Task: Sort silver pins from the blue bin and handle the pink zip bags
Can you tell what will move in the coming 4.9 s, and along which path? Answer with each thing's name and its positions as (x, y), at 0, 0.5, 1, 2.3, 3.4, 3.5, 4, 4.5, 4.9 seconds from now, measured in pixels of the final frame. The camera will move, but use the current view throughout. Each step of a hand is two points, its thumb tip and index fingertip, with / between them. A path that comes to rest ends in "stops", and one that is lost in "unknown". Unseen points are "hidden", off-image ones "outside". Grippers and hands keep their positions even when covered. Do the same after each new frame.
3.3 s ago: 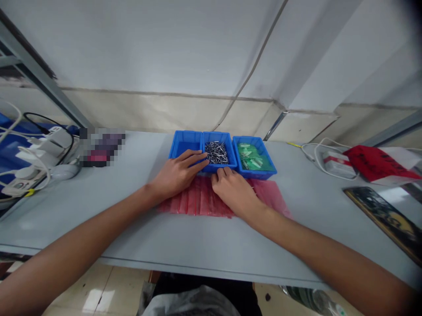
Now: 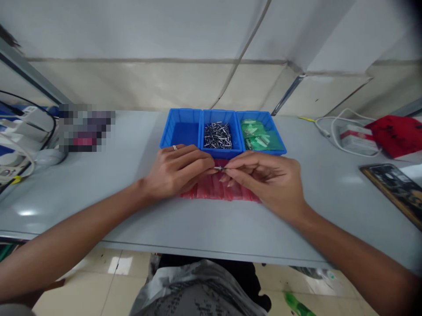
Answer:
left hand: (214, 175)/(211, 169) (212, 173)/(209, 166) (205, 168)/(187, 179) (212, 173)/(210, 169) (209, 173)/(191, 178) (209, 173)/(191, 179) (214, 175)/(210, 168) (210, 172)/(209, 169) (211, 175)/(212, 171)
right hand: (227, 173)/(226, 171) (231, 170)/(232, 166) (238, 161)/(229, 150) (228, 173)/(227, 172) unknown

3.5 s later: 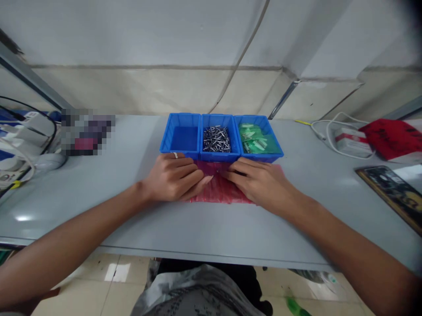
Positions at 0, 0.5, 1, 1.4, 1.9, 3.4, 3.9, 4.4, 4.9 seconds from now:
silver pin: hidden (225, 171) (220, 172) (219, 176) (220, 173) (216, 165) (212, 156) hidden hidden
left hand: (210, 176)/(192, 182) (214, 178)/(210, 171) (210, 175)/(209, 173) (211, 178)/(212, 174) (211, 176)/(210, 172) (208, 172)/(195, 178) (204, 161)/(202, 161) (198, 154)/(205, 146) (200, 158)/(208, 150)
right hand: (234, 177)/(225, 178) (235, 173)/(226, 170) (229, 173)/(224, 172) (222, 180)/(220, 178) (228, 176)/(226, 174) (241, 176)/(234, 177) (237, 173)/(225, 170) (234, 172)/(225, 173) (231, 176)/(222, 177)

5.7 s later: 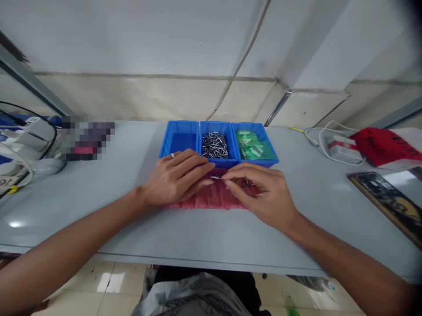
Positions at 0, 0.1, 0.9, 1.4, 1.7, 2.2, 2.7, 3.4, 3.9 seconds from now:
left hand: (210, 179)/(213, 166) (210, 181)/(213, 172) (214, 186)/(211, 180) (213, 185)/(211, 179) (213, 185)/(210, 180) stops

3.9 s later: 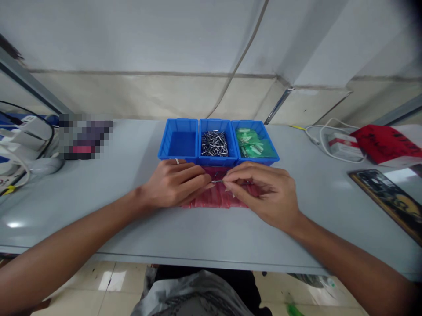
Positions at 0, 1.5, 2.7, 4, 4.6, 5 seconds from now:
silver pin: (217, 181) (215, 182) (225, 184) (230, 174) hidden hidden
right hand: (227, 183)/(225, 184) (228, 183)/(226, 184) (232, 176)/(236, 179) (232, 170)/(226, 168) (249, 153)/(243, 141) (228, 181)/(215, 177)

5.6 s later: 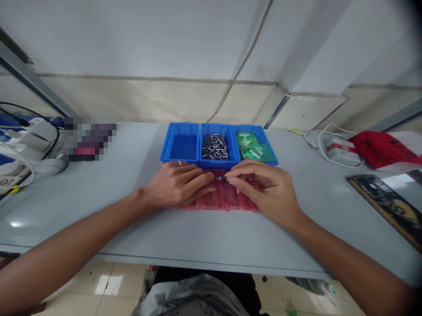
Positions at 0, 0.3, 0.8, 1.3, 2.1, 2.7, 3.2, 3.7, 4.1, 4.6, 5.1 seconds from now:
right hand: (230, 179)/(227, 179) (227, 182)/(226, 182) (218, 188)/(220, 197) (223, 185)/(223, 198) (226, 181)/(224, 193) stops

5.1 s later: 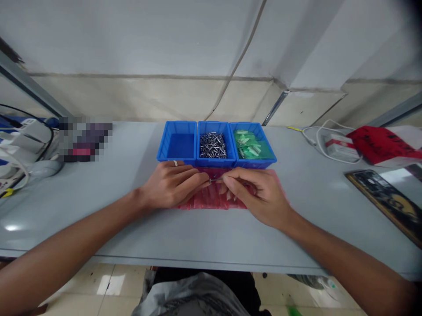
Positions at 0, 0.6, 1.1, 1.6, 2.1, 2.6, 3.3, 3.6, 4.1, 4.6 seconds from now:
silver pin: (215, 180) (215, 179) (219, 182) (220, 178) (219, 170) (230, 130) hidden hidden hidden hidden
silver pin: hidden hidden hidden hidden hidden hidden hidden (226, 179) (219, 180) (217, 181)
left hand: (207, 183)/(205, 181) (207, 184)/(203, 182) (208, 184)/(203, 183) (208, 184)/(203, 183) (205, 180)/(204, 179) (209, 186)/(200, 186) (206, 183)/(199, 187) (209, 182)/(203, 182) (207, 182)/(204, 180) (206, 183)/(208, 179)
right hand: (225, 180)/(223, 192) (224, 176)/(224, 189) (224, 177)/(217, 180) (225, 175)/(218, 177) (227, 172)/(223, 169) (232, 174)/(226, 148) (227, 183)/(215, 183) (227, 179)/(217, 180) (224, 181)/(224, 181) (224, 183)/(222, 183)

